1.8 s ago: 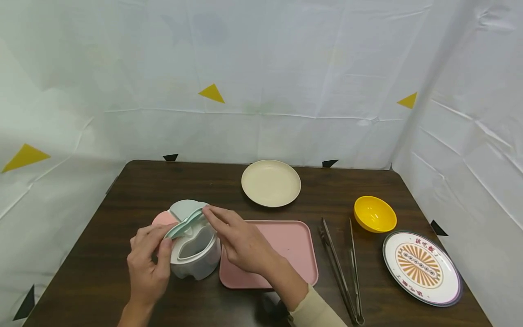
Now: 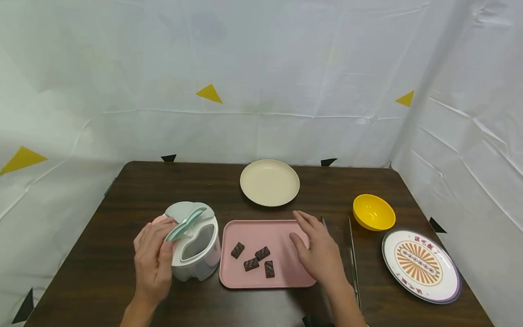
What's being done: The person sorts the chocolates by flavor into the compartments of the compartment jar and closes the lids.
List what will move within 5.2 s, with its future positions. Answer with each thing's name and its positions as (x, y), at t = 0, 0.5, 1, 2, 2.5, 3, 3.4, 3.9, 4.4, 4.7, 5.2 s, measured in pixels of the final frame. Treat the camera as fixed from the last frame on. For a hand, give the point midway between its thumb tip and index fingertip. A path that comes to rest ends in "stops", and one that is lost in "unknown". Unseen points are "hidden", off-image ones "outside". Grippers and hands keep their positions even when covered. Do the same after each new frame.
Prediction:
metal tongs: (352, 263) (352, 263) (345, 260) (333, 252) (300, 263) (301, 257) (298, 259) (299, 258) (293, 250) (275, 247) (247, 250)
dark chocolate piece: (262, 253) (262, 253) (262, 253) (262, 253) (262, 253) (266, 248) (267, 247) (269, 244) (258, 231) (232, 228) (202, 236)
right hand: (293, 220) (337, 238) (342, 251) (329, 243) (296, 255) (296, 250) (294, 253) (296, 252) (290, 246) (273, 243) (247, 248)

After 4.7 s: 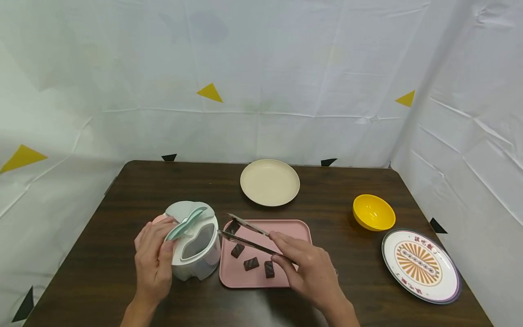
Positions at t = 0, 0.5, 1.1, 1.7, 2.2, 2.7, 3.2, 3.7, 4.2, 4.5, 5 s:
metal tongs: (275, 247) (248, 250) (247, 251) (275, 245) (268, 255) (269, 256) (269, 257) (276, 251) (277, 241) (258, 248) (246, 250)
dark chocolate piece: (232, 228) (203, 235) hidden hidden hidden hidden hidden hidden hidden hidden hidden
dark chocolate piece: (237, 250) (237, 250) (237, 250) (237, 250) (237, 250) (240, 246) (241, 245) (245, 238) (233, 223) (210, 232) (200, 237)
right hand: (273, 242) (247, 248) (246, 247) (271, 238) (267, 249) (266, 251) (268, 250) (273, 245) (275, 238) (257, 244) (246, 246)

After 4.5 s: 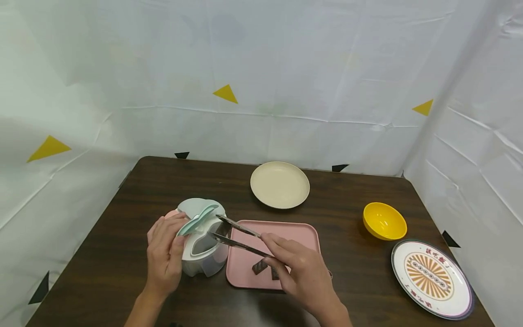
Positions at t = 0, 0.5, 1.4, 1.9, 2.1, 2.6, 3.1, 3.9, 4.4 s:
metal tongs: (267, 249) (255, 251) (280, 252) (291, 271) (291, 273) (291, 273) (293, 270) (286, 250) (264, 246)
dark chocolate piece: (222, 230) (212, 234) hidden hidden hidden hidden hidden hidden hidden
dark chocolate piece: (259, 266) (259, 266) (259, 266) (259, 266) (259, 266) (261, 265) (261, 260) (245, 235) (221, 233)
right hand: (266, 245) (255, 247) (279, 247) (285, 264) (285, 266) (285, 265) (287, 262) (283, 246) (263, 244)

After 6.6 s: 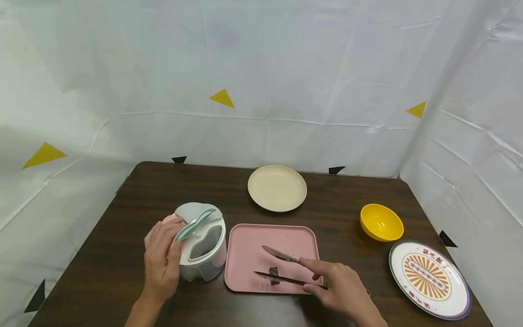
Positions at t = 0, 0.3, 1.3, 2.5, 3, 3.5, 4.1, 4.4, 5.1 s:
metal tongs: (308, 275) (312, 279) (313, 275) (259, 256) (252, 256) (255, 254) (286, 254) (313, 252) (351, 264)
dark chocolate piece: (274, 275) (274, 275) (275, 264) (219, 238) (212, 237) hidden hidden hidden hidden
right hand: (300, 269) (303, 274) (305, 269) (260, 253) (252, 251) (255, 251) (282, 246) (307, 244) (347, 251)

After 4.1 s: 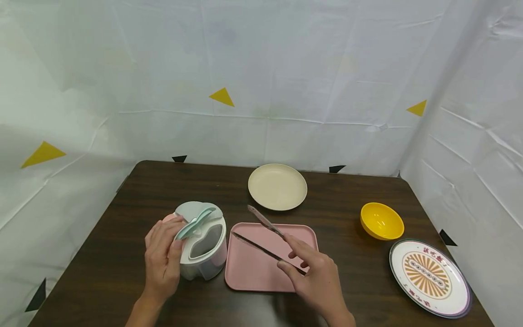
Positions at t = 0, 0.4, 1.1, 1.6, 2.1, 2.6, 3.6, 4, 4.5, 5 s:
metal tongs: (287, 253) (314, 250) (352, 263) (355, 264) (355, 265) (353, 267) stops
right hand: (282, 245) (307, 243) (347, 250) (351, 252) (350, 253) (348, 254) (349, 254) (343, 240) (286, 231) (235, 226)

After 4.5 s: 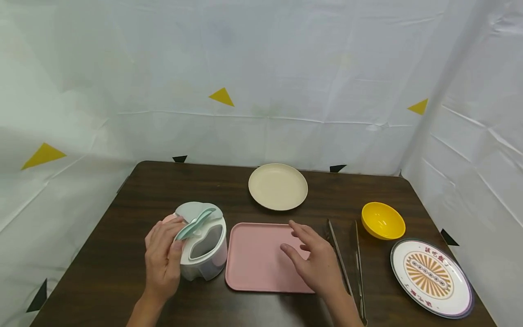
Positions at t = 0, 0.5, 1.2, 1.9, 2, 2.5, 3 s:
mint green jar lid: (195, 223) (195, 224) (194, 224) (201, 241) stops
left hand: (189, 230) (189, 230) (190, 229) (201, 242) stops
right hand: (286, 231) (235, 226) (215, 221) (217, 231) (217, 232) (219, 235) (220, 237)

